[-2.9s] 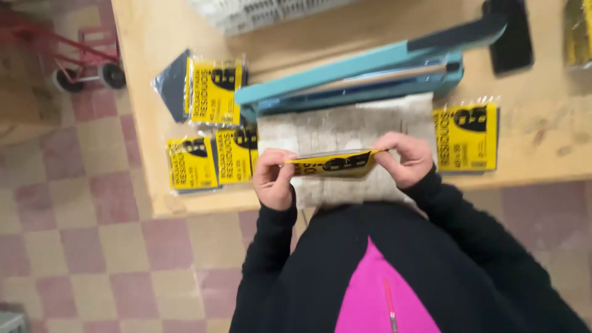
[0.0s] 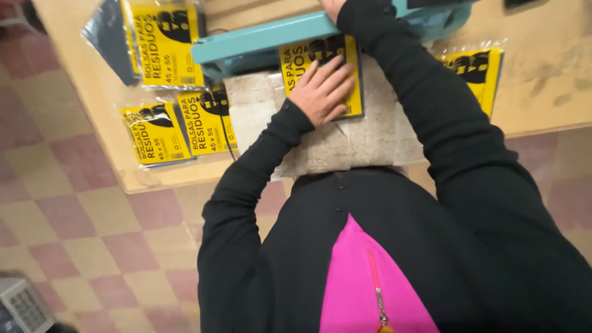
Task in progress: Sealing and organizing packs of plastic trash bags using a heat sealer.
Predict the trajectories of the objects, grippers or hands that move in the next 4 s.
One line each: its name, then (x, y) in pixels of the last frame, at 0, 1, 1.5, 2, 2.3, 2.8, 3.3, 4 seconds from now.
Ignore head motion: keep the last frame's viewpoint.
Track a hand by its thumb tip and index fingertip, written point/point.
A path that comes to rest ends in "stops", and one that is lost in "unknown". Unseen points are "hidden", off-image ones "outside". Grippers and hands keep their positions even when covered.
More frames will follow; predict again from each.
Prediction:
yellow trash bag pack: (322, 78) (443, 239) (382, 185) (412, 162) stops
yellow trash bag pack: (165, 42) (165, 42) (165, 42) (182, 73) (190, 74) (158, 91) (292, 155) (290, 125)
teal heat sealer with lever: (324, 28) (284, 124) stops
left hand: (341, 107)/(348, 77) (274, 164)/(265, 162) (181, 164)/(173, 165) (160, 71)/(135, 70) (157, 61)/(149, 64) (120, 90)/(118, 89) (248, 154)/(241, 146) (250, 105)/(239, 116)
right hand: outside (443, 132)/(450, 122) (411, 126)/(414, 118) unknown

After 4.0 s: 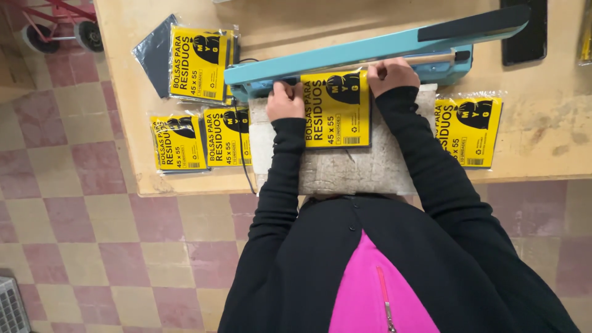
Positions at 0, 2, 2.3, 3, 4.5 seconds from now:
yellow trash bag pack: (336, 109) (343, 103) (342, 112) (366, 145) (473, 145)
yellow trash bag pack: (200, 63) (200, 63) (200, 63) (200, 63) (198, 75)
teal heat sealer with lever: (365, 48) hidden hidden (346, 79) (346, 79)
left hand: (301, 83)/(289, 92) (359, 143)/(377, 111) (359, 147)/(373, 113) (375, 181)/(382, 176) (171, 67)/(170, 67)

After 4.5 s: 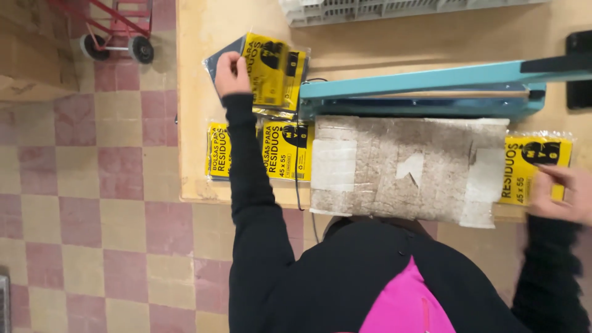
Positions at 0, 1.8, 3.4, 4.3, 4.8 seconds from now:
yellow trash bag pack: (265, 70) (409, 133) (452, 117) (428, 204) (542, 209)
teal heat sealer with lever: (444, 78) (439, 89) (445, 92) (480, 70) (480, 70)
left hand: (243, 59)/(241, 59) (363, 104)/(353, 112) (417, 171)/(440, 146) (373, 176)/(368, 157) (314, 157)/(310, 151)
right hand: (530, 175)/(529, 171) (410, 69)/(419, 69) (414, 80)/(421, 80) (418, 185)/(441, 160) (515, 174)/(535, 160)

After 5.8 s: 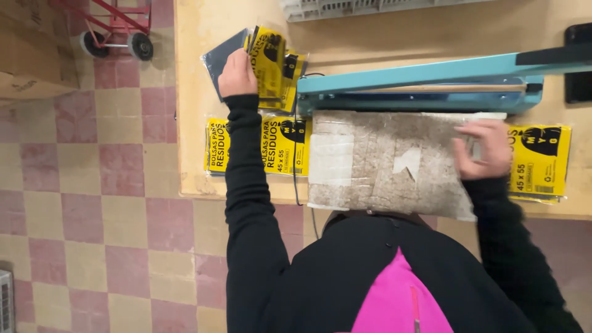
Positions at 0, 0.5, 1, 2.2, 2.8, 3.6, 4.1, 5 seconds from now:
yellow trash bag pack: (267, 65) (360, 169) (365, 152) (371, 136) (371, 132) (364, 158) (432, 166) (511, 186)
yellow trash bag pack: (280, 85) (280, 85) (280, 85) (280, 85) (280, 85) (280, 85) (280, 85) (272, 98)
teal heat sealer with lever: (444, 72) (444, 72) (444, 72) (401, 95) (406, 104) (418, 126) stops
left hand: (246, 58)/(244, 55) (317, 157)/(311, 152) (331, 127)/(322, 128) (369, 169)/(379, 147) (375, 183)/(399, 160) (333, 138)/(322, 136) (297, 153)/(285, 154) (244, 74)/(240, 76)
right hand: (457, 140)/(463, 133) (390, 148)/(388, 132) (400, 116)/(399, 118) (381, 88)/(399, 90) unknown

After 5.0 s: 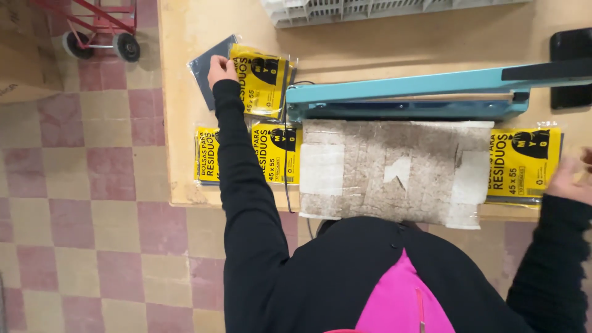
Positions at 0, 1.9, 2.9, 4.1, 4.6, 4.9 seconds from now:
yellow trash bag pack: (261, 85) (356, 148) (360, 151) (357, 160) (376, 179) (419, 179)
teal heat sealer with lever: (430, 85) (396, 122) (395, 108) (397, 132) stops
left hand: (230, 59)/(226, 62) (326, 122)/(315, 130) (376, 187)/(397, 165) (332, 150)/(323, 146) (344, 156)/(345, 152) (355, 162)/(354, 148)

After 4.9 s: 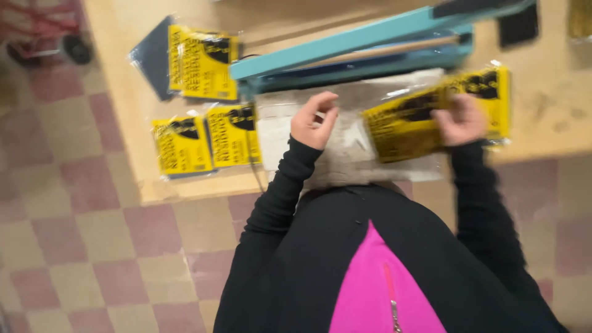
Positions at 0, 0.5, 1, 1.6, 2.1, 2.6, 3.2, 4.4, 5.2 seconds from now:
yellow trash bag pack: (409, 125) (511, 101) (473, 102) stops
yellow trash bag pack: (208, 65) (229, 53) (197, 22) (334, 121) (335, 87) (336, 81) (330, 83) (332, 84) (378, 127)
teal heat sealer with lever: (375, 36) (375, 36) (375, 36) (375, 36) (375, 36) (356, 20) (338, 27) (340, 31) (356, 40)
left hand: (336, 110)/(332, 94) (212, 51)/(183, 46) (181, 42)/(179, 41) (293, 112)/(294, 112) (298, 67)/(293, 68) (298, 63)/(294, 63) (329, 83)/(330, 70) (352, 122)/(366, 86) (371, 160)/(376, 154)
right hand: (438, 113)/(453, 99) (529, 95)/(538, 86) (410, 105)/(408, 99) (368, 95)/(367, 90) (368, 44)/(377, 51) (341, 7)/(349, 11) (335, 16)/(354, 13) (336, 15)/(351, 17) (407, 118)/(416, 99)

